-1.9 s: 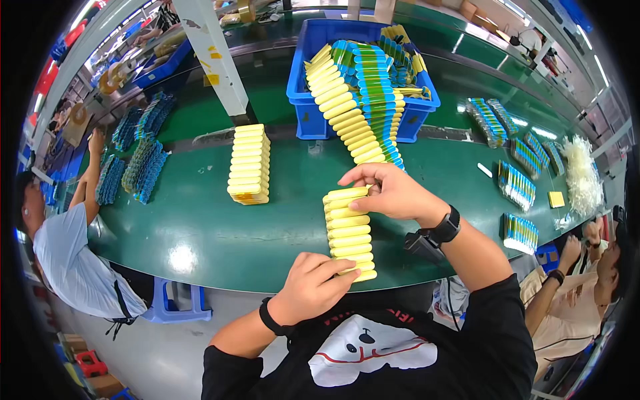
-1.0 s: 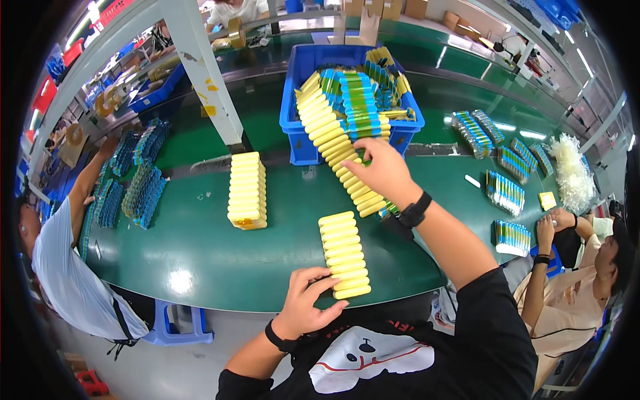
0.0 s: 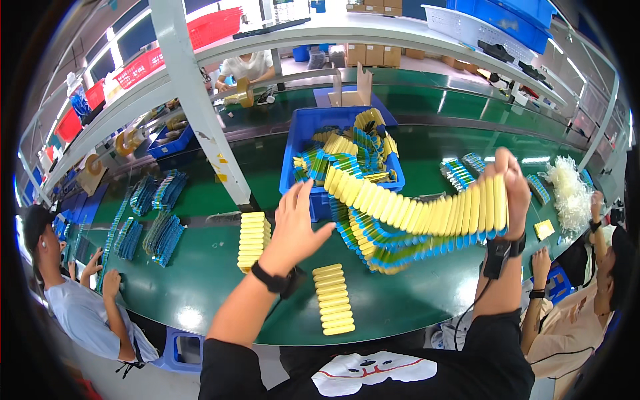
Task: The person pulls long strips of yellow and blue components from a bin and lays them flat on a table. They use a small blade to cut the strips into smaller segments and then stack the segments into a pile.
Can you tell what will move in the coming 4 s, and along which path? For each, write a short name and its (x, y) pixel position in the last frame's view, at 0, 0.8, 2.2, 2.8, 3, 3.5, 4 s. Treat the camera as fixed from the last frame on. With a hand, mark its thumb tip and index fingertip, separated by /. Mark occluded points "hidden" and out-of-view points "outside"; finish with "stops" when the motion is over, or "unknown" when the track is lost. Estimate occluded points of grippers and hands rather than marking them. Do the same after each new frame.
long yellow and blue component strip: (410, 215) (358, 192) (370, 193) (370, 180) (374, 178) (370, 192) (348, 191)
left hand: (328, 224)/(309, 181) (347, 233)/(361, 230) (270, 220)/(252, 211) (132, 226)/(132, 212) (118, 220)/(123, 203) (226, 154)/(228, 144) (311, 127)/(307, 113)
right hand: (506, 167)/(501, 174) (375, 217)/(384, 186) (374, 196)/(380, 176) (446, 171)/(459, 158) (485, 181)/(497, 172) (422, 187)/(433, 177) (374, 207)/(376, 199)

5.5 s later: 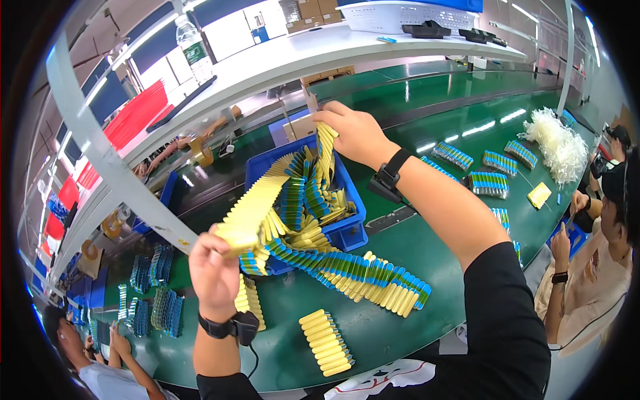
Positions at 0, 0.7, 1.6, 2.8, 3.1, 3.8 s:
long yellow and blue component strip: (295, 215) (306, 225) (298, 232) (309, 225) (290, 231) (281, 243)
left hand: (213, 256)/(222, 248) (292, 266)/(274, 230) (272, 238)/(274, 232) (261, 165)/(260, 161) (236, 150)/(235, 146) (272, 328)/(280, 327)
right hand: (335, 130)/(317, 118) (348, 27)/(318, 11) outside (342, 199)/(335, 168) (308, 182)/(306, 192) (259, 175)/(249, 172)

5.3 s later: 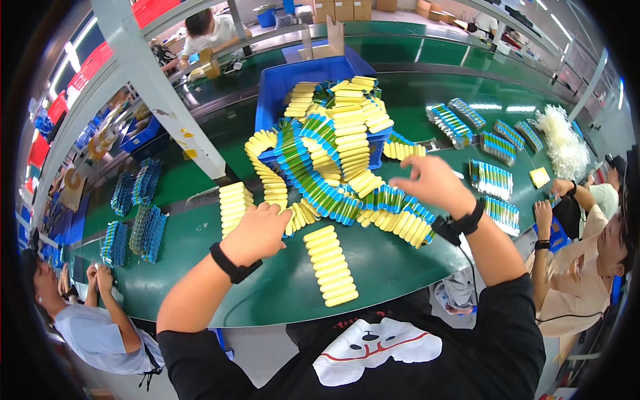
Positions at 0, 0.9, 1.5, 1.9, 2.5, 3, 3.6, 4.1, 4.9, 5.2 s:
long yellow and blue component strip: (320, 170) (346, 148) (311, 110) (317, 128) (295, 142) (303, 155) (296, 181) (297, 168) (319, 157) (336, 156)
left hand: (284, 243)/(290, 213) (288, 164)/(287, 140) (296, 49)/(291, 29) (294, 111)/(286, 99) (297, 189)/(272, 155) (303, 195)/(294, 160) (239, 181)/(269, 143) (238, 186)/(262, 143) (317, 199)/(302, 185) (316, 207)/(307, 193)
right hand: (395, 189)/(407, 167) (407, 159)/(412, 112) (319, 65)/(341, 45) (359, 102)/(361, 93) (319, 157)/(320, 163) (308, 202)/(302, 191) (326, 250)/(304, 231) (325, 209)/(317, 199) (341, 159)/(339, 156) (380, 126)/(371, 126)

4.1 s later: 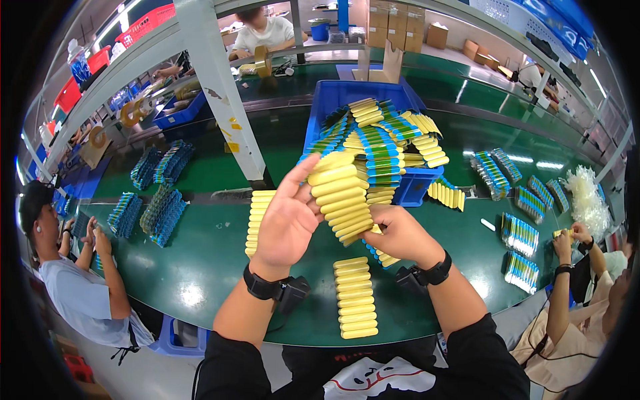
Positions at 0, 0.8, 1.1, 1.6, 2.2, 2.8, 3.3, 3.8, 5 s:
long yellow and blue component strip: (340, 190) (363, 183) (381, 185) (399, 167) (395, 143) (396, 138) (371, 149) (363, 160) (362, 168)
short yellow strip segment: hidden hidden hidden hidden hidden (386, 238) (386, 238) (386, 238) (243, 261)
left hand: (283, 197)/(313, 156) (354, 227)/(341, 209) (351, 234)/(344, 218) (341, 235)/(337, 199) (282, 155)/(289, 142) (352, 116)/(358, 91) (336, 121)/(351, 110) (340, 139)/(351, 118) (237, 280)/(226, 259)
right hand: (360, 238)/(353, 226) (389, 190)/(387, 186) (433, 164)/(424, 162) (466, 156)/(458, 149) (489, 151)/(486, 147) (466, 146)/(459, 151) (427, 155)/(429, 152) (384, 199)/(390, 154) (391, 185)/(395, 158)

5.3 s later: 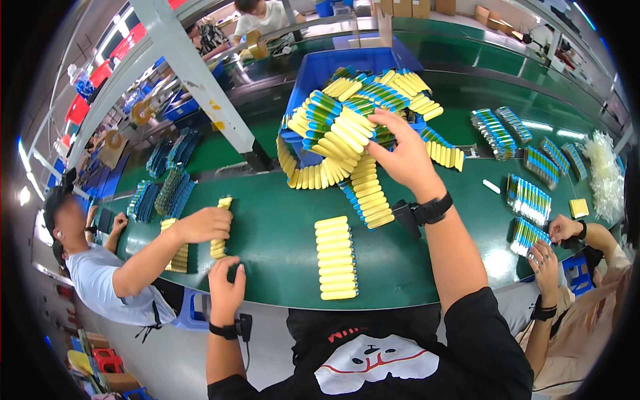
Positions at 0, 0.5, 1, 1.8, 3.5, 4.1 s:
long yellow and blue component strip: (342, 128) (354, 143) (358, 149) (346, 142) stops
left hand: (240, 268)/(236, 259) (344, 183)/(331, 138) (344, 180)/(339, 154) (340, 171)/(333, 150) (343, 199)/(352, 148) (353, 204)/(358, 148)
right hand: (369, 144)/(373, 118) (370, 134)/(371, 128) (374, 140)/(377, 123) (374, 146)/(386, 120) (359, 190)/(357, 198) (356, 194)/(352, 203)

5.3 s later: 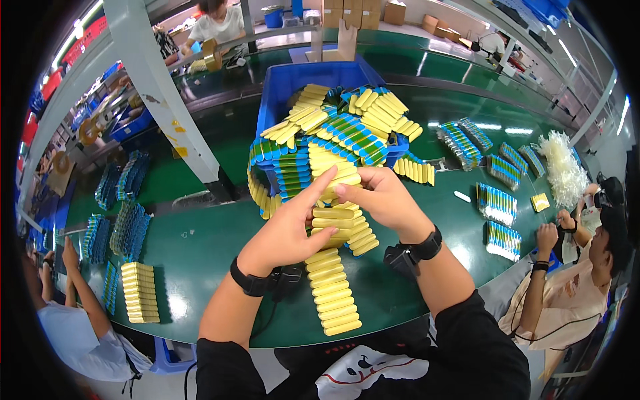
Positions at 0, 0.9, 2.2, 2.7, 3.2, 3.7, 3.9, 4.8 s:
long yellow and blue component strip: (333, 170) (249, 222) (472, 183) (389, 184) (357, 166) (346, 194) (344, 200) (303, 207)
left hand: (332, 229)/(332, 166) (89, 271)/(73, 222) (294, 117)/(296, 100) (242, 49)/(247, 45) (226, 19)/(225, 10) (271, 128)/(270, 108) (335, 311)/(323, 244) (327, 273)/(323, 238)
right hand: (337, 185)/(335, 188) (272, 156)/(278, 129) unknown

